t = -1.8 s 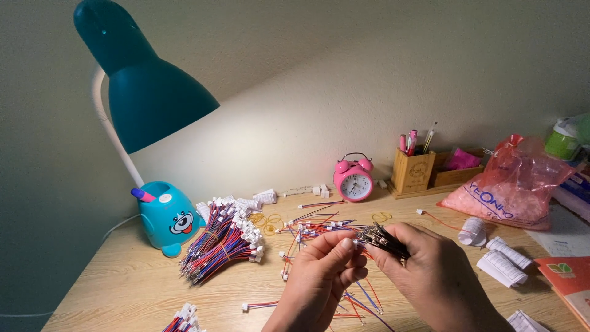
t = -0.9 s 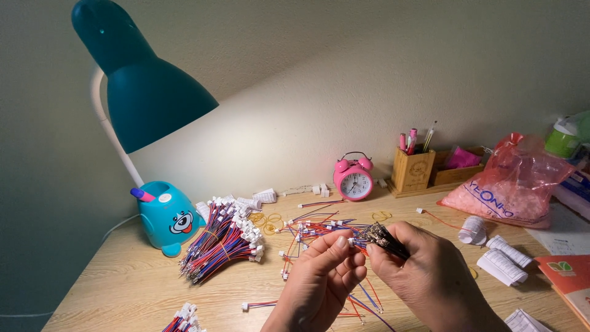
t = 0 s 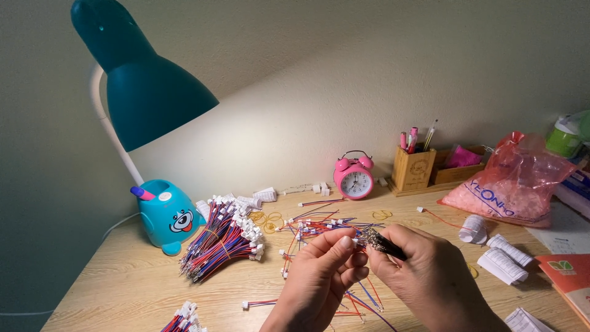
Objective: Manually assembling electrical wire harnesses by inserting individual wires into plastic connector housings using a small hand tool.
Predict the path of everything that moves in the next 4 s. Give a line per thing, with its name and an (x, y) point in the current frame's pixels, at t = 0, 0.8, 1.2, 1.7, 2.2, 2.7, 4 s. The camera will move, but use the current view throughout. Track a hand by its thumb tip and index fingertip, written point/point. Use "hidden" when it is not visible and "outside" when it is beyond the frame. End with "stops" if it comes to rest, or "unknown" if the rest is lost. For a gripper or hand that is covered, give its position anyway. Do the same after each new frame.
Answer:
bundle of black wires: (385, 245) (384, 247) (411, 227) (426, 243) (438, 278) (447, 263) (379, 223)
red-blue wire harness with white connector: (361, 244) (366, 255) (366, 252) outside hidden hidden hidden
red-blue wire harness with white connector: (372, 312) (372, 312) (372, 312) (372, 312) outside (397, 260) (347, 248)
left hand: (349, 241)/(354, 233) (360, 245)/(361, 239) (339, 243)/(343, 237) outside outside (375, 252)/(377, 253) (333, 227)/(329, 211)
right hand: (375, 254)/(394, 261) (376, 255)/(391, 259) (386, 226)/(379, 241) (413, 224)/(410, 249) (428, 263)/(415, 263) (435, 244)/(420, 265) (357, 230)/(359, 233)

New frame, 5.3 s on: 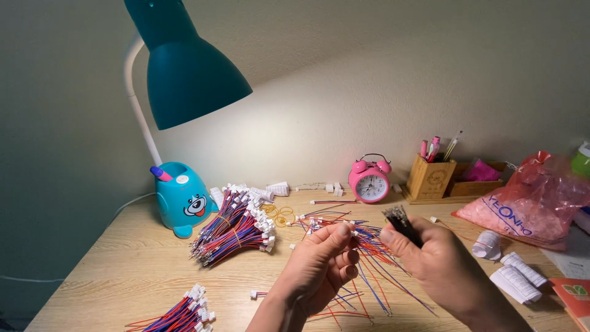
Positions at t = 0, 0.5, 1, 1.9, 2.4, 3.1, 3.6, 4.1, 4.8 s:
bundle of black wires: (405, 229) (397, 233) (394, 237) (418, 231) (391, 238) (390, 240) (378, 241) stops
red-blue wire harness with white connector: (387, 265) (400, 265) (399, 277) (384, 252) (374, 241) (369, 241) (364, 242) (361, 243) (361, 246)
left hand: (347, 227)/(351, 229) (350, 230)/(355, 231) (353, 234)/(360, 232) (356, 233)/(356, 234) (357, 232)/(363, 235) (355, 231)/(361, 233) (352, 234)/(355, 236) (352, 235)/(356, 238) (350, 237)/(354, 243)
right hand: (386, 232)/(385, 243) (377, 237)/(377, 249) (377, 242)/(385, 256) (399, 237)/(416, 253) (378, 245)/(393, 258) (379, 247)/(394, 258) (370, 246)/(378, 250) (366, 247)/(367, 241) (364, 249)/(372, 249)

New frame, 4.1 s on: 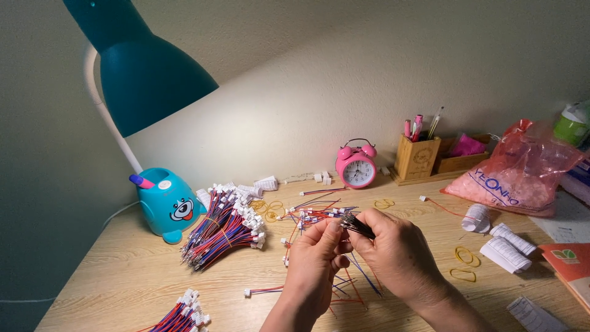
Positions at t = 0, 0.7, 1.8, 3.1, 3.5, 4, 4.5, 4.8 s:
bundle of black wires: (359, 227) (360, 229) (362, 226) (412, 229) (411, 231) (410, 233) (396, 240) (371, 250)
red-blue wire harness with white connector: (347, 231) (346, 234) (345, 239) outside hidden hidden hidden hidden
red-blue wire harness with white connector: (268, 290) (268, 290) (268, 290) (268, 290) (268, 290) (291, 268) (353, 234) (348, 242)
left hand: (338, 223)/(343, 225) (337, 225)/(341, 230) (334, 226)/(339, 228) (333, 329)/outside (273, 291)/(273, 279) (251, 274)/(259, 271) (338, 228)/(337, 228) (342, 231)/(344, 238)
right hand: (353, 233)/(354, 227) (350, 236)/(359, 235) (351, 234)/(357, 241) (398, 207)/(401, 220) (401, 206)/(398, 213) (403, 206)/(397, 213) (376, 219)/(372, 233) (345, 241)/(342, 249)

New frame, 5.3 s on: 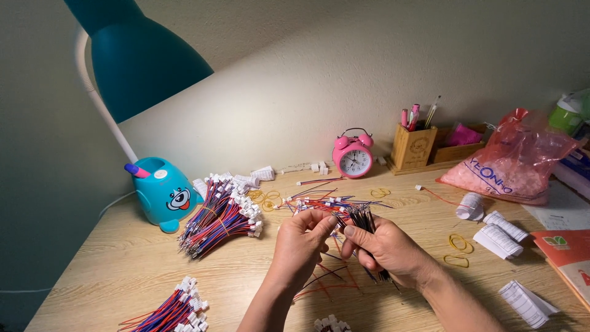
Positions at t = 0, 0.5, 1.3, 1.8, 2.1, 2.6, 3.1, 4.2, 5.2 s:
bundle of black wires: (368, 236) (376, 232) (366, 211) (362, 212) (371, 212) (364, 220) (363, 216) (360, 221) (356, 225)
red-blue wire harness with white connector: (345, 227) (352, 229) (346, 234) (345, 235) (345, 228) (342, 239) (342, 238) (345, 246) (346, 247)
left hand: (335, 218)/(334, 226) (335, 218)/(334, 225) (342, 231)/(342, 215) (331, 226)/(334, 221) (330, 227)/(332, 221) (332, 231)/(330, 224) (333, 231)/(332, 224) (330, 233)/(328, 223) (334, 231)/(335, 222)
right hand: (344, 227)/(346, 239) (356, 214)/(356, 230) (351, 215)/(349, 220) (348, 217)/(363, 226) (353, 219)/(370, 226) (352, 228)/(364, 242) (353, 228)/(371, 237) (350, 230)/(366, 234) (349, 233)/(355, 227)

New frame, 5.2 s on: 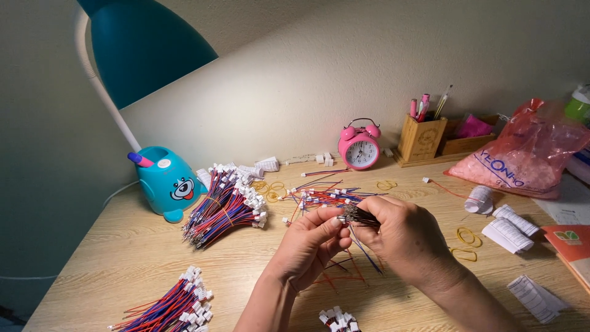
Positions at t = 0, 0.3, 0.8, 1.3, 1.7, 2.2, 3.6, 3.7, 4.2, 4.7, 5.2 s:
bundle of black wires: (363, 217) (362, 216) (403, 204) (427, 201) (419, 203) (388, 213) (371, 211) (372, 208) (408, 211) (395, 206) (368, 217)
red-blue wire harness with white connector: (356, 238) (352, 229) (352, 224) outside hidden hidden hidden hidden hidden hidden hidden
red-blue wire harness with white connector: (332, 266) (332, 266) (332, 266) (332, 266) (332, 266) (331, 240) (369, 246) (369, 244) (375, 249) (373, 246) (365, 253)
left hand: (341, 222)/(341, 214) (342, 220)/(341, 215) (319, 216)/(319, 210) (345, 331)/(343, 328) (306, 293)/(302, 279) (307, 236)/(307, 228) (335, 218)/(339, 210) (334, 218)/(337, 210) (335, 220)/(339, 213) (334, 218)/(339, 211) (337, 212)/(338, 219)
right hand: (356, 225)/(362, 218) (354, 222)/(361, 223) (377, 190)/(372, 204) (412, 178)/(415, 199) (400, 192)/(403, 211) (365, 204)/(375, 229) (349, 219)/(341, 209) (352, 212)/(342, 210) (397, 195)/(388, 211) (380, 196)/(370, 206) (352, 221)/(359, 234)

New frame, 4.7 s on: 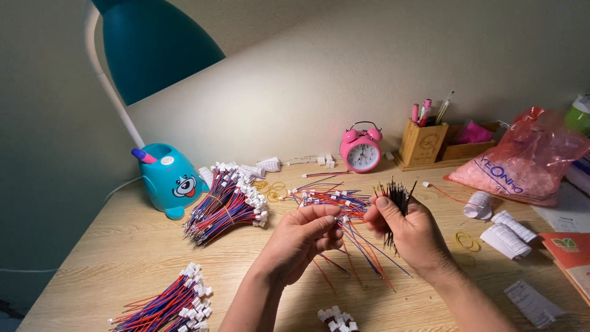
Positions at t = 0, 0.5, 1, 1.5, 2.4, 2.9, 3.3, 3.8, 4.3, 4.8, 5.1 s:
bundle of black wires: (395, 208) (368, 219) (373, 216) (371, 217) (366, 220) (406, 218) (402, 228) (401, 225) (399, 230) (401, 221) (398, 219)
red-blue wire harness with white connector: (372, 247) (364, 253) (372, 254) (369, 254) (361, 244) (278, 243) outside hidden hidden hidden hidden
red-blue wire harness with white connector: hidden hidden hidden hidden hidden (313, 229) (313, 229) (312, 228) (312, 228) (318, 214) (354, 219)
left hand: (334, 219)/(339, 212) (337, 213)/(338, 220) (336, 222)/(341, 215) (339, 224)/(342, 216) (348, 224)/(347, 220) (258, 208)/(266, 198) (322, 319)/(319, 318) (342, 224)/(329, 225) (282, 223)/(284, 227) (291, 210)/(292, 205) (327, 219)/(329, 220)
right hand: (380, 198)/(370, 208) (352, 222)/(358, 235) (355, 221)/(360, 231) (357, 224)/(368, 235) (358, 227)/(362, 230) (394, 195)/(382, 202) (389, 201)/(380, 218) (385, 205)/(382, 223) (382, 208)/(381, 226) (379, 206)/(381, 217) (367, 214)/(371, 218)

